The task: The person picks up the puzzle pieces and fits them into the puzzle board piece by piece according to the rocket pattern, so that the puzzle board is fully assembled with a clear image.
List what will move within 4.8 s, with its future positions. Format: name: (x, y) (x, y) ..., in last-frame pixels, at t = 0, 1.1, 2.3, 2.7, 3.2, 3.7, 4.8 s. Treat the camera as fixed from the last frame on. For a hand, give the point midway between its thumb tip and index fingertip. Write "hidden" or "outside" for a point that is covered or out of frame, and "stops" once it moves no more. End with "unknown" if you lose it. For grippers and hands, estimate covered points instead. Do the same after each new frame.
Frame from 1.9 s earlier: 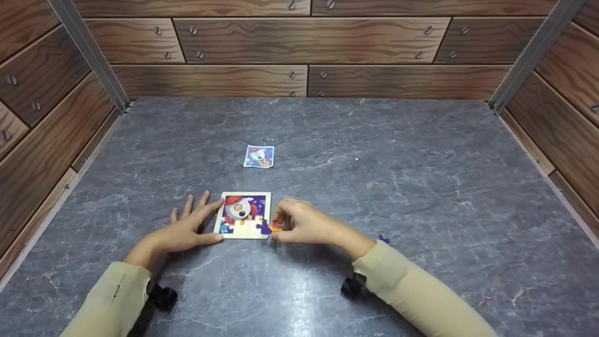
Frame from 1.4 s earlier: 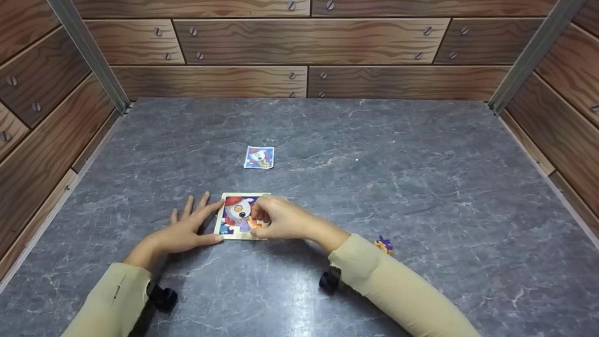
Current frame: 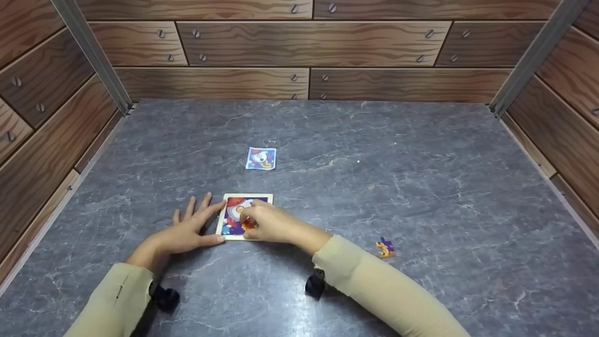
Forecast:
right hand: (254, 234) (250, 232) (255, 235) (257, 232) (275, 231) (301, 232) (375, 236)

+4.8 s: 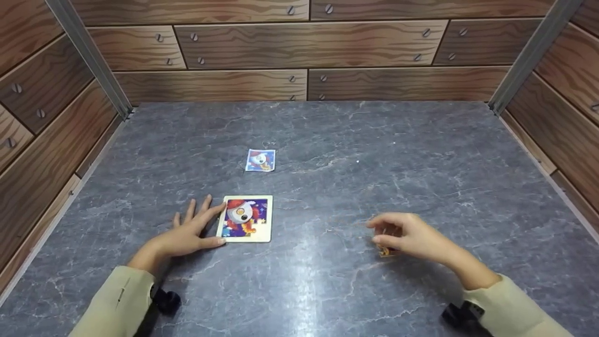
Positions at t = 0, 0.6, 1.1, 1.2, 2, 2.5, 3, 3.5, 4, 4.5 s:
purple and yellow puzzle piece: (386, 249) (385, 247) (386, 248) (386, 248) (375, 236) (361, 229) (339, 221) (307, 221) (280, 219) (264, 222)
right hand: (375, 236) (393, 248) (394, 253) (394, 253) (385, 243) (372, 236) (349, 229) (318, 229) (293, 227) (280, 227)

